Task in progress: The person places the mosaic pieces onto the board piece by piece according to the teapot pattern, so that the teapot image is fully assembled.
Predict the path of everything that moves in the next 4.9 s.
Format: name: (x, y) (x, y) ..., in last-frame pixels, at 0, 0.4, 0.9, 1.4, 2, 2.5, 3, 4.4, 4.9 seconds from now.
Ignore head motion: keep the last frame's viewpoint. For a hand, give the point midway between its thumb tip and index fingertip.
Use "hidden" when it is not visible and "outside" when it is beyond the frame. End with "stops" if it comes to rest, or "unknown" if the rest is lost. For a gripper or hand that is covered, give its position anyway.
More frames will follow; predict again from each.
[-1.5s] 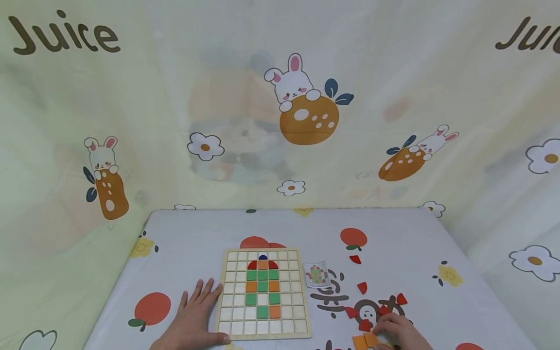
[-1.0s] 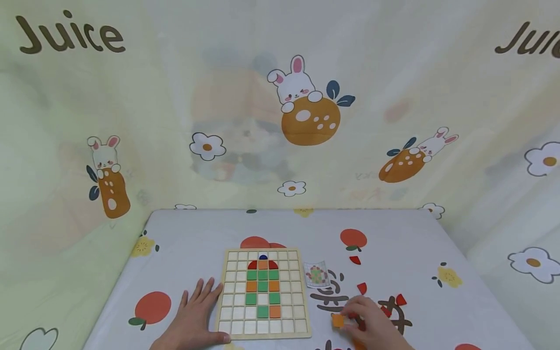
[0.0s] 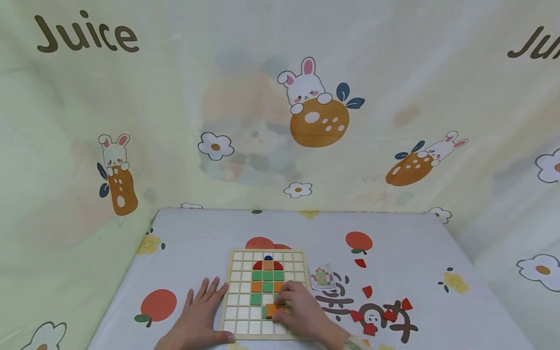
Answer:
orange square tile: (271, 310) (259, 311) stops
orange square tile: (364, 346) (364, 346) (364, 346) (364, 346) (364, 346) (364, 346) (364, 346) (364, 345) (356, 325)
right hand: (283, 308) (272, 311) (268, 312) unknown

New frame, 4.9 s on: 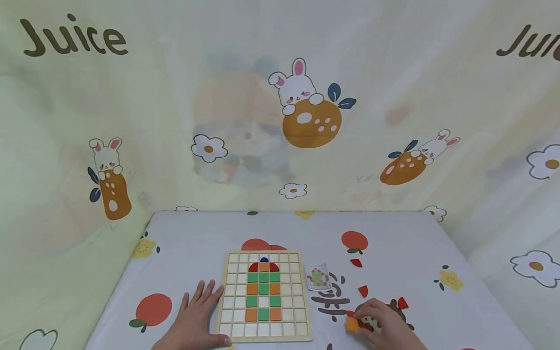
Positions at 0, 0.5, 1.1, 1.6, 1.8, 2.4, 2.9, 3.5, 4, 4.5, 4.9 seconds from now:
orange square tile: (352, 325) (312, 306) (276, 300) (263, 300) stops
right hand: (359, 321) (321, 305) (288, 298) (274, 298) (274, 299) (274, 298) (297, 288) (357, 284) (370, 284) (366, 288) (367, 292)

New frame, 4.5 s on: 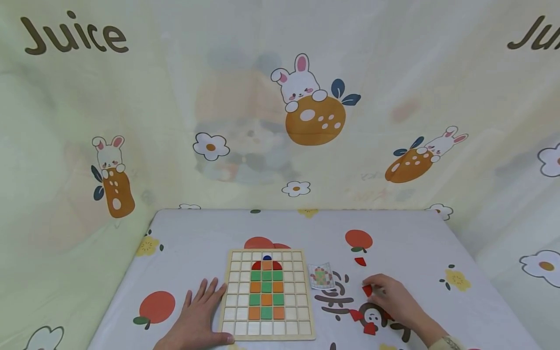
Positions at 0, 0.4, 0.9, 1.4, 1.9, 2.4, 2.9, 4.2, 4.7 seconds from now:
red quarter-circle tile: (367, 290) (368, 293) (364, 291) (366, 289) (363, 290) (354, 280) (313, 276) (289, 275) (288, 276)
right hand: (370, 287) (371, 291) (371, 292) (368, 289) (365, 289) (355, 279) (317, 275) (294, 271) (297, 268)

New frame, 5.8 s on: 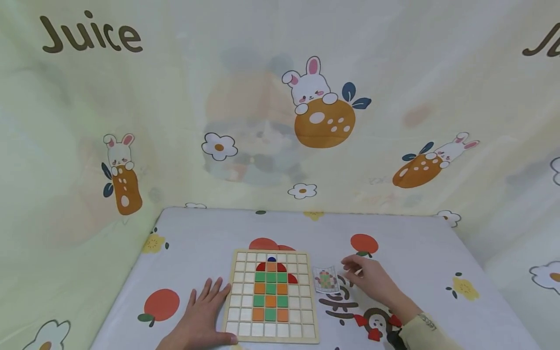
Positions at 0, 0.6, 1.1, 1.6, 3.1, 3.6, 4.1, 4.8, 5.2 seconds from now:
red quarter-circle tile: (361, 320) (361, 320) (361, 320) (361, 320) (305, 288) stops
right hand: (350, 267) (388, 284) (370, 309) (364, 319) (308, 286) (308, 287) (310, 287) (351, 267) (372, 294)

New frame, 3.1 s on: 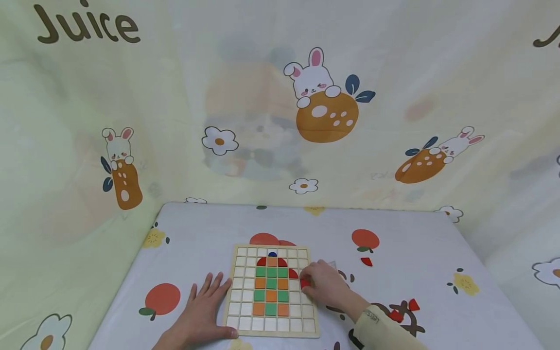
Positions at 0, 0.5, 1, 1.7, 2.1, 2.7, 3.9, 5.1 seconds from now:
red quarter-circle tile: (375, 330) (375, 330) (375, 330) (375, 330) (375, 330) (376, 331) (377, 327) (366, 315)
right hand: (309, 282) (309, 283) (311, 283) (352, 263) (373, 289) (378, 329) (378, 328) (367, 311)

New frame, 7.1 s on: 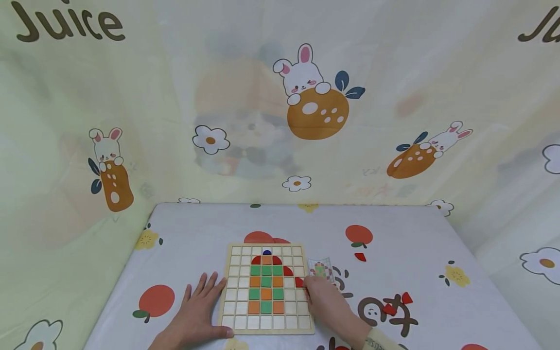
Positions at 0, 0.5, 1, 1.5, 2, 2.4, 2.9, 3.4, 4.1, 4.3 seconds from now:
red quarter-circle tile: (342, 348) (342, 348) (342, 348) (342, 348) (342, 348) (342, 348) (342, 348) outside (340, 341) (323, 327)
right hand: (312, 290) (307, 294) (309, 293) (310, 289) (326, 286) (373, 290) (350, 340) outside (340, 337) (329, 324)

